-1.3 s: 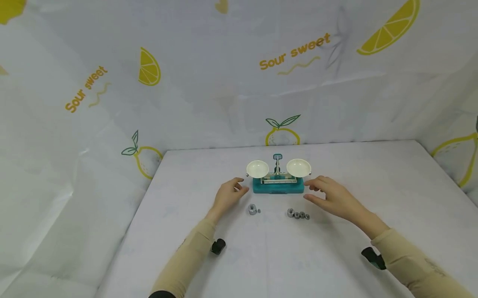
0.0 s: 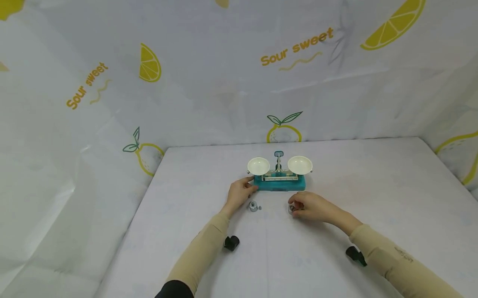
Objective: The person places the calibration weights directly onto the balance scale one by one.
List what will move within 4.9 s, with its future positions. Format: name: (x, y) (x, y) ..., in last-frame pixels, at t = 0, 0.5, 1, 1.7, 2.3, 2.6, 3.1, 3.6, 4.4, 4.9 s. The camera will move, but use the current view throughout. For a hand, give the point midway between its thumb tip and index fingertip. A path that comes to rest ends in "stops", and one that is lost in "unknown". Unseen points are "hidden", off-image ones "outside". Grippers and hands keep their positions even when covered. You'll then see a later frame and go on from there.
medium-large steel calibration weight: (291, 208) (291, 207) (293, 198) (299, 167) (299, 160) (297, 161) stops
right hand: (297, 211) (297, 211) (298, 203) (306, 170) (305, 162) (304, 163) (303, 164) (306, 163) (302, 194) (300, 206)

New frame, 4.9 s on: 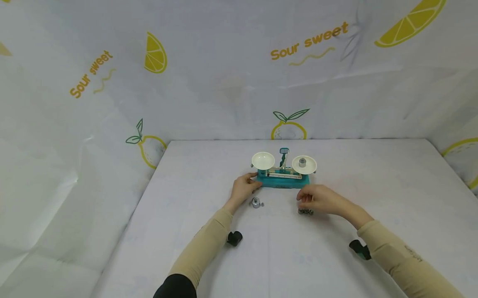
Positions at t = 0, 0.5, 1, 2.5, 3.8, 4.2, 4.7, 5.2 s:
medium steel calibration weight: (301, 211) (301, 209) (301, 209) (311, 173) (308, 164) stops
right hand: (305, 205) (306, 213) (306, 213) (317, 176) (319, 162) (317, 176) (309, 201) (310, 211)

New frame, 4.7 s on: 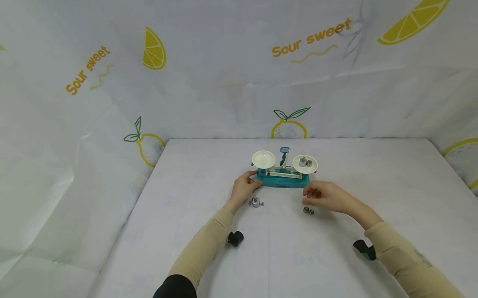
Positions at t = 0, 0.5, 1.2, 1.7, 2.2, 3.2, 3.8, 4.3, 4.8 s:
medium steel calibration weight: (306, 209) (306, 208) (306, 207) (309, 192) (311, 174) (305, 166) stops
right hand: (310, 201) (311, 211) (312, 209) (315, 196) (316, 178) (311, 169) (311, 169) (316, 179) (318, 205)

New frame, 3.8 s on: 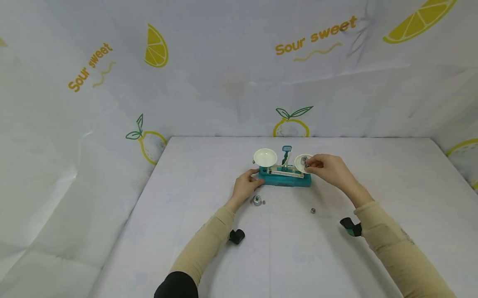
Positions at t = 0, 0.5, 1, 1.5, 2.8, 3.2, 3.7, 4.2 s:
small steel calibration weight: (313, 210) (313, 210) (313, 210) (314, 210) (315, 178) (313, 165) stops
right hand: (313, 168) (318, 179) (319, 204) (320, 212) (323, 182) (321, 168) stops

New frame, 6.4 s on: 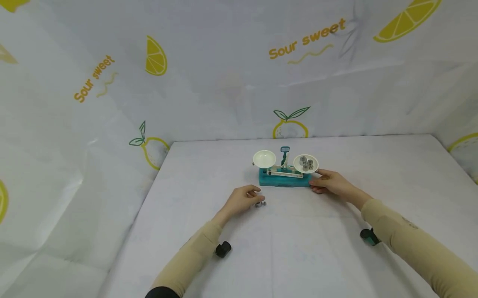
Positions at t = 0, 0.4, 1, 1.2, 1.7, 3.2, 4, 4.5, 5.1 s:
large steel calibration weight: (258, 203) (258, 201) (257, 200) (254, 191) (253, 162) (263, 157) stops
left hand: (268, 195) (266, 203) (265, 202) (262, 194) (260, 165) (267, 154) (270, 186) (270, 200) (271, 203)

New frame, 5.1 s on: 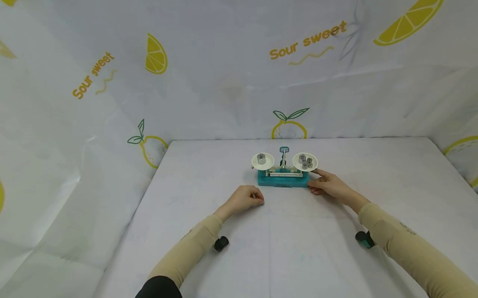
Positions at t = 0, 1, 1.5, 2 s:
tiny steel calibration weight: (263, 202) (255, 178) (256, 163) (260, 161)
left hand: (270, 203) (263, 181) (261, 163) (264, 162)

